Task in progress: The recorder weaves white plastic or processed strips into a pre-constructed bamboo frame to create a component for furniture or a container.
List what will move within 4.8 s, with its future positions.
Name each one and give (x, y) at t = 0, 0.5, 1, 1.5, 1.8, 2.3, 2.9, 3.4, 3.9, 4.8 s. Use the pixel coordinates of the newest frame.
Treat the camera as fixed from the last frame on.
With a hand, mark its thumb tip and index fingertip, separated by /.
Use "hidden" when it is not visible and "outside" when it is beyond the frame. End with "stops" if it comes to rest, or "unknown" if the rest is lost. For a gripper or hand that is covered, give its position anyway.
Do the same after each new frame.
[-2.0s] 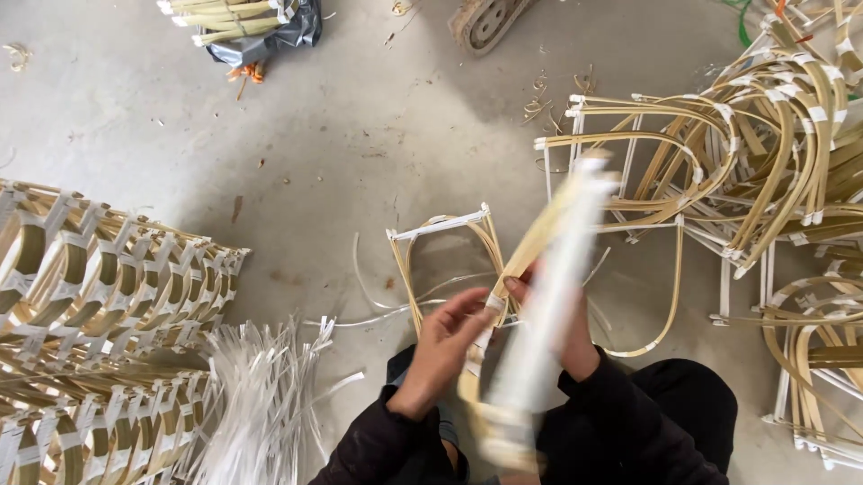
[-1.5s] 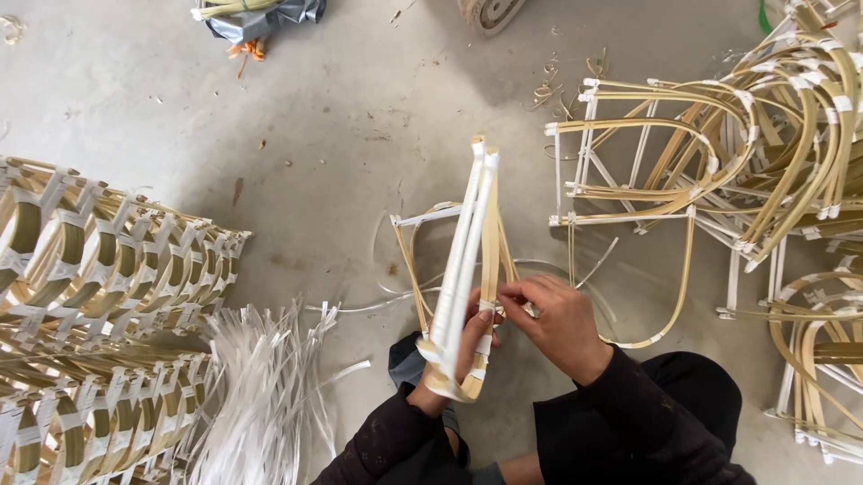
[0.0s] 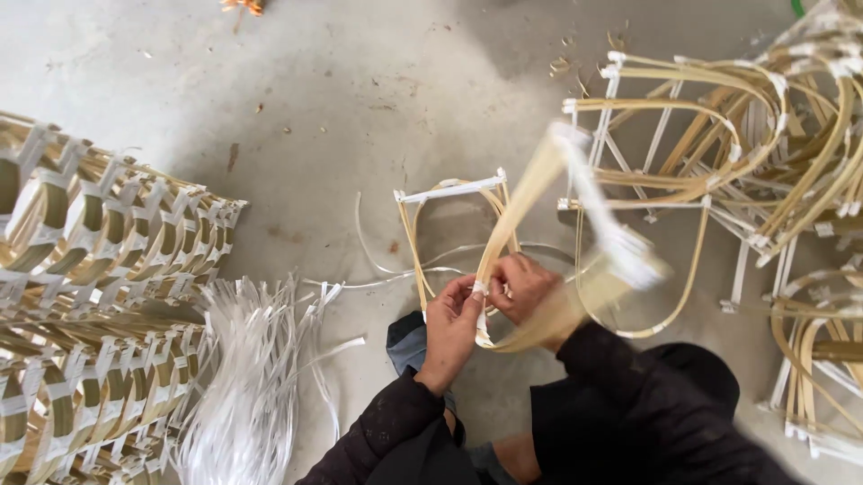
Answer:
U-shaped bamboo frame with white crossbar: (560, 249) (550, 265) (595, 319) (587, 317) (582, 306) (573, 281) (566, 274) (569, 272) (563, 260) (574, 284)
left hand: (479, 291)/(484, 278) (488, 299)/(495, 292) (472, 289)/(483, 281) (471, 290)/(481, 283) (469, 287)/(479, 280) (463, 286)/(473, 276) (461, 286)/(474, 277) (464, 285)/(476, 277) (462, 285)/(473, 277) (467, 288)/(479, 283)
right hand: (491, 281)/(498, 277) (533, 266)/(519, 264) (485, 287)/(484, 283) (487, 296)/(487, 291) (507, 287)/(505, 283) (484, 278)/(479, 260) (482, 281)/(477, 271) (482, 288)/(478, 277) (481, 295)/(471, 279) (480, 305)/(478, 285)

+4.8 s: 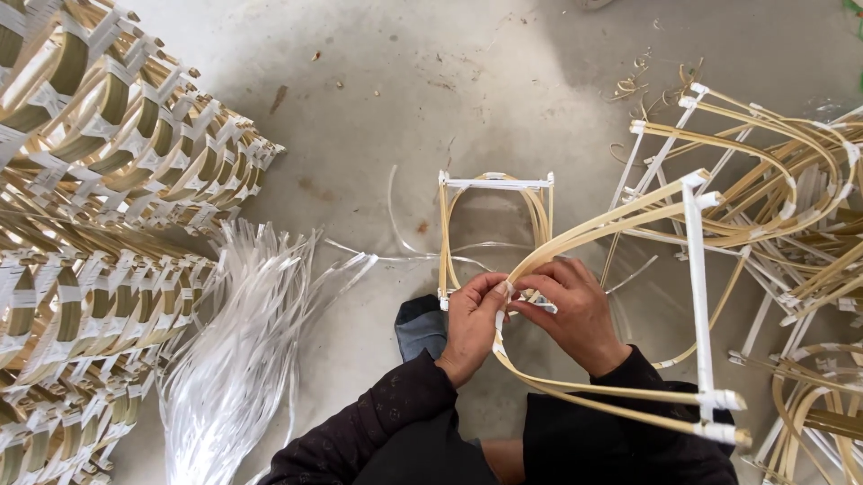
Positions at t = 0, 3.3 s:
U-shaped bamboo frame with white crossbar: (618, 307) (436, 231)
left hand: (505, 285)/(516, 283) (525, 350)/(527, 338)
right hand: (516, 304)/(521, 283) (662, 417)/(661, 413)

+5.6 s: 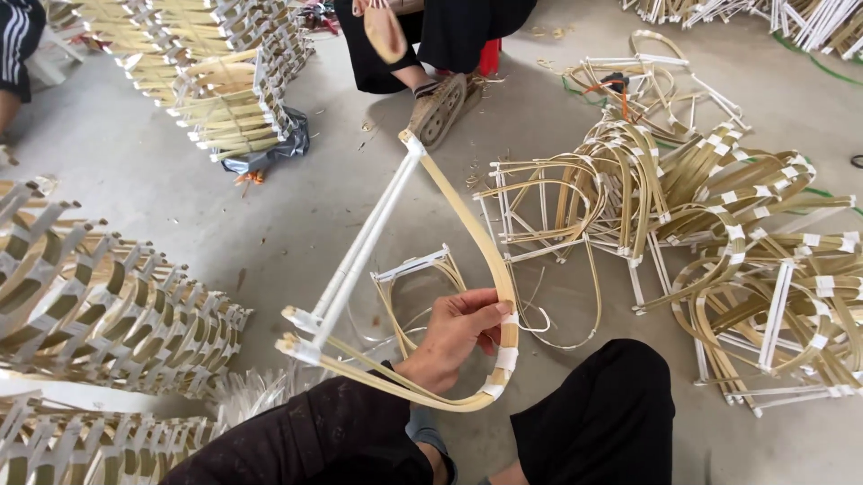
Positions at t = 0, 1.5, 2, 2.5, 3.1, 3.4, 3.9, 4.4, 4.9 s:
U-shaped bamboo frame with white crossbar: (411, 290) (448, 246) (448, 265) (428, 289) (422, 282) (422, 282) hidden hidden hidden
U-shaped bamboo frame with white crossbar: (556, 294) (556, 294) (556, 294) (556, 294) (552, 285) (582, 278) (413, 285) (414, 289) hidden
U-shaped bamboo frame with white crossbar: (542, 218) (542, 218) (542, 218) (542, 218) (542, 218) (542, 218) (542, 218) (514, 206) (414, 279)
left hand: (507, 307)/(517, 304) (418, 307)/(411, 295) (379, 308)/(373, 294) (379, 270)/(384, 253) (386, 300)/(375, 282) (391, 304)/(376, 287) (379, 295)/(368, 283) (378, 302)/(366, 283) (368, 289)/(379, 289)

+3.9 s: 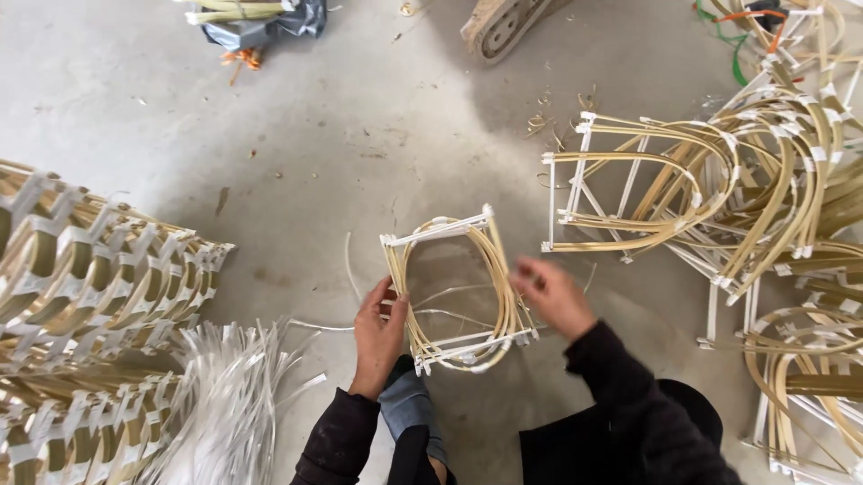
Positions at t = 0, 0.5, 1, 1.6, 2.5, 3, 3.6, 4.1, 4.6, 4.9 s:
U-shaped bamboo frame with white crossbar: (622, 202) (608, 206) (459, 296) (458, 288) stops
left hand: (407, 299)/(395, 276) (403, 302)/(390, 271) (395, 295)/(408, 290) (389, 313)/(376, 298) (106, 4)/outside (265, 132)/(144, 64) (270, 107)/(158, 73) (133, 100)/outside (49, 122)/outside (187, 136)/outside
right hand: (522, 276)/(525, 259) (597, 269)/(597, 258) (527, 329)/(522, 327) (576, 269)/(569, 251) (538, 262)/(532, 256) (542, 268)/(536, 262) (554, 256)/(546, 250) stops

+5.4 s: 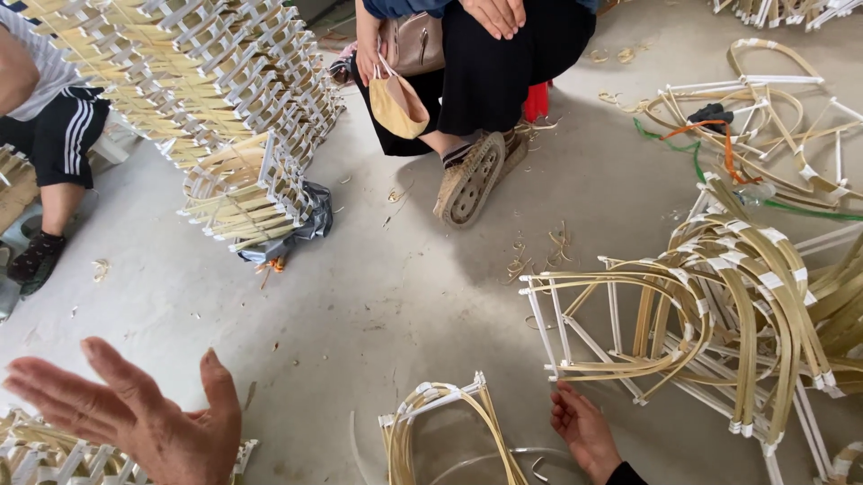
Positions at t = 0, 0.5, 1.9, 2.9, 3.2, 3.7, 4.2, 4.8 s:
U-shaped bamboo frame with white crossbar: (623, 326) (623, 326) (610, 306) (466, 461) outside (463, 468) (463, 463) hidden
U-shaped bamboo frame with white crossbar: hidden hidden (561, 359) (561, 359) (561, 359) (561, 359) (573, 337) (449, 462)
left hand: (206, 371)/(94, 341) (100, 357)/(2, 381) (429, 480)/(412, 405) (403, 483)/(408, 452) outside (396, 464)/(394, 443) (402, 476)/(394, 444) (392, 476)/(395, 453)
right hand: (566, 391)/(558, 383) (567, 391)/(558, 383) (638, 372)/(636, 360) (514, 436)/(523, 384) (535, 441)/(523, 395) (504, 423)/(510, 384) (561, 399)/(560, 387) (510, 455)/(491, 453)

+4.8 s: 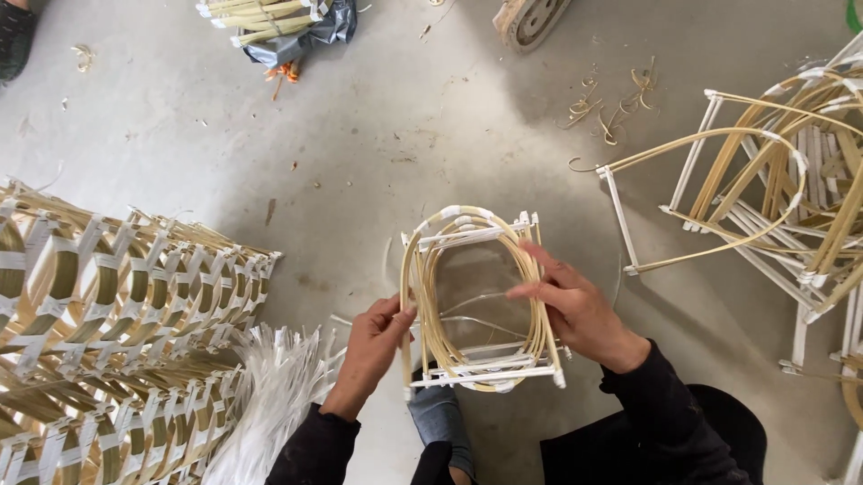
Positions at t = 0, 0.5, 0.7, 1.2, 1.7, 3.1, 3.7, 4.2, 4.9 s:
U-shaped bamboo frame with white crossbar: (704, 199) (691, 187) (705, 164) (599, 319) (483, 362) (473, 276) (478, 274) (497, 283) (500, 295)
stack of U-shaped bamboo frames: (480, 303) (480, 303) (480, 303) (480, 303) (480, 303) (481, 276) (486, 277) (507, 278) (512, 286)
left hand: (410, 308)/(412, 288) (420, 317)/(407, 280) (414, 314)/(400, 278) (441, 337)/(427, 257) (402, 303)/(398, 274) (431, 278)/(411, 256) (414, 279)/(440, 277) (429, 299)/(431, 292) (431, 306)/(437, 303)
right hand: (538, 301)/(519, 298) (635, 252)/(632, 241) (625, 243)/(624, 223) (754, 298)/(726, 269) (572, 336)/(560, 322) (542, 271)/(543, 227) (559, 257)/(534, 258) (603, 222)/(588, 207) (447, 287)/(448, 278)

